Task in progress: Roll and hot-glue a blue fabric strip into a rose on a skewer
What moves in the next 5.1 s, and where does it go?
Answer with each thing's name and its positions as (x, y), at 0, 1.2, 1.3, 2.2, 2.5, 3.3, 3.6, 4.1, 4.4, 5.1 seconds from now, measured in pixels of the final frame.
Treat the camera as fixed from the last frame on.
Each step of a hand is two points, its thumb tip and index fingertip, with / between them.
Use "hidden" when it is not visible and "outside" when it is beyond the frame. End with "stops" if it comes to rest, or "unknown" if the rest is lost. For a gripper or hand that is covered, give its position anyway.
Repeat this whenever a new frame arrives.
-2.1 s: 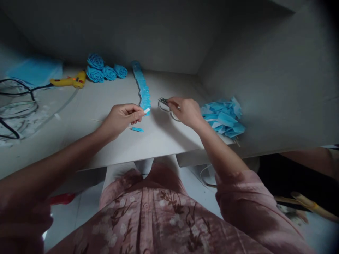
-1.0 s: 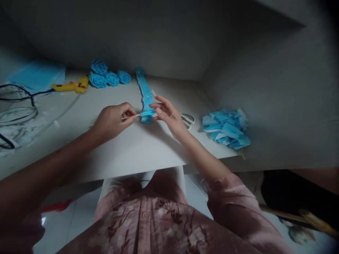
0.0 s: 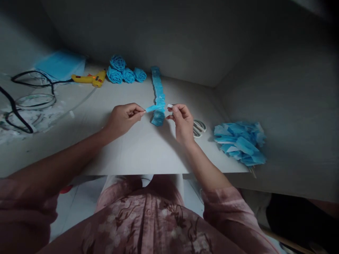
small white piece of tape: (170, 106) (163, 112) (163, 111) (165, 110) (165, 110) (164, 111) (163, 111) (164, 110) (165, 103) (164, 106)
right hand: (172, 105)/(170, 109) (164, 111)/(165, 115) (165, 111)/(165, 114) (168, 109)/(166, 113) (168, 110)/(166, 113) (166, 110)/(165, 114) (166, 110)/(165, 114) (166, 110)/(165, 112) (166, 110)/(166, 106) (166, 110)/(164, 109)

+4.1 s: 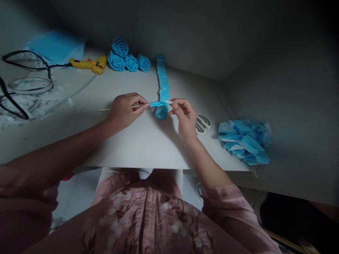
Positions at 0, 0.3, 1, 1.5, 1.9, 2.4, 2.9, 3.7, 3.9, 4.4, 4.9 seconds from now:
small white piece of tape: (169, 102) (171, 95) (169, 98) (169, 98) (169, 98) (167, 92) (165, 93) (165, 93) (165, 93) (172, 91) (158, 110)
left hand: (144, 105)/(146, 107) (145, 105)/(147, 108) (146, 105)/(147, 108) (145, 105)/(147, 108) (145, 106)/(147, 108) (146, 107)/(148, 110) (148, 108)/(150, 109) (148, 109)/(150, 110) (147, 110)/(149, 107) (145, 108)/(153, 109) (147, 110)/(152, 112)
right hand: (172, 102)/(170, 105) (172, 102)/(171, 98) (172, 103)/(169, 101) (171, 103)/(169, 101) (170, 103)/(169, 101) (163, 108)/(164, 94) (161, 108)/(163, 96) (160, 107)/(162, 96) (160, 106)/(162, 96) (168, 102)/(167, 97) (159, 108)/(159, 113)

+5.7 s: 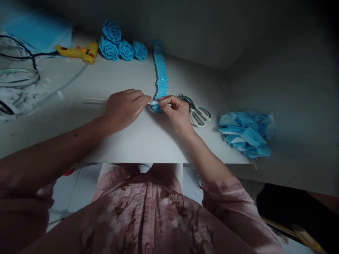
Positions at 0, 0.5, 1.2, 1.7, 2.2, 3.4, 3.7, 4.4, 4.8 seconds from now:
wooden skewer with blue fabric tip: (126, 102) (127, 102) (127, 102) (132, 102) (132, 106) (132, 105) (132, 106) (129, 103) (132, 106)
left hand: (144, 102)/(149, 103) (146, 102)/(152, 105) (146, 103)/(153, 104) (145, 100)/(152, 94) (146, 103)/(149, 107) (144, 103)/(148, 105) (146, 104)/(149, 105) (144, 100)/(143, 105) (146, 104)/(145, 108)
right hand: (158, 101)/(158, 107) (159, 98)/(160, 107) (164, 97)/(156, 102) (160, 101)/(158, 102) (155, 105)/(155, 107) (154, 105)/(154, 107) (154, 104)/(155, 107) (174, 94)/(164, 89) (150, 108)/(152, 88)

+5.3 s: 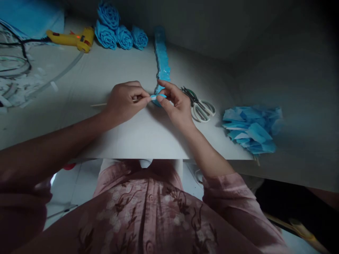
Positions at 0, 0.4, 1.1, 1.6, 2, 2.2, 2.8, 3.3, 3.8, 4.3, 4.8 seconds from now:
right hand: (156, 96)/(154, 82) (163, 90)/(158, 78) (159, 96)/(160, 91) (156, 99)/(159, 96) (156, 99)/(159, 99) (155, 99)/(157, 95) (159, 95)/(158, 92) (154, 100)/(158, 100) (164, 89)/(160, 91) (162, 89)/(162, 96) (154, 97)/(155, 89)

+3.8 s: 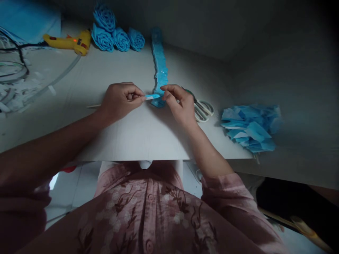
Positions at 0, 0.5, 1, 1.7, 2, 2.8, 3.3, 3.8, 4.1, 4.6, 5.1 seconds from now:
left hand: (144, 97)/(143, 99) (146, 99)/(143, 98) (145, 97)/(145, 99) (146, 100)/(146, 105) (146, 102)/(143, 108) (147, 102)/(144, 107) (147, 101)/(146, 105) (144, 98)/(144, 101) (142, 98)/(143, 101) (144, 95)/(144, 90) (147, 100)/(147, 101)
right hand: (161, 91)/(158, 93) (159, 91)/(160, 98) (152, 98)/(153, 90) (149, 103)/(150, 101) (148, 102)/(153, 107) (149, 103)/(148, 84) (150, 101)/(150, 82) (158, 94)/(156, 92) (154, 99)/(156, 101) (155, 98)/(158, 102) (148, 99)/(155, 103)

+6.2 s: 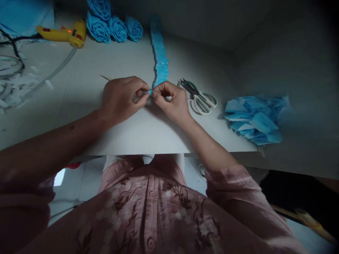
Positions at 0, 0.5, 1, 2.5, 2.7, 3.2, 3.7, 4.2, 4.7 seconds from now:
wooden skewer with blue fabric tip: (132, 87) (131, 87) (131, 89) (130, 89) (129, 90) (131, 88) (131, 87) (130, 86) (135, 80)
left hand: (148, 94)/(147, 93) (144, 93)/(146, 89) (145, 94)/(147, 93) (146, 95)/(145, 97) (146, 96)/(144, 97) (146, 91)/(147, 91) (145, 94)/(146, 95) (144, 91)/(143, 92) (115, 43)/(106, 51)
right hand: (147, 93)/(154, 98) (148, 91)/(154, 97) (148, 92)/(155, 97) (148, 93)/(156, 98) (146, 92)/(156, 98) (153, 89)/(159, 95) (150, 92)/(156, 96) (150, 93)/(153, 96) (159, 81)/(164, 88)

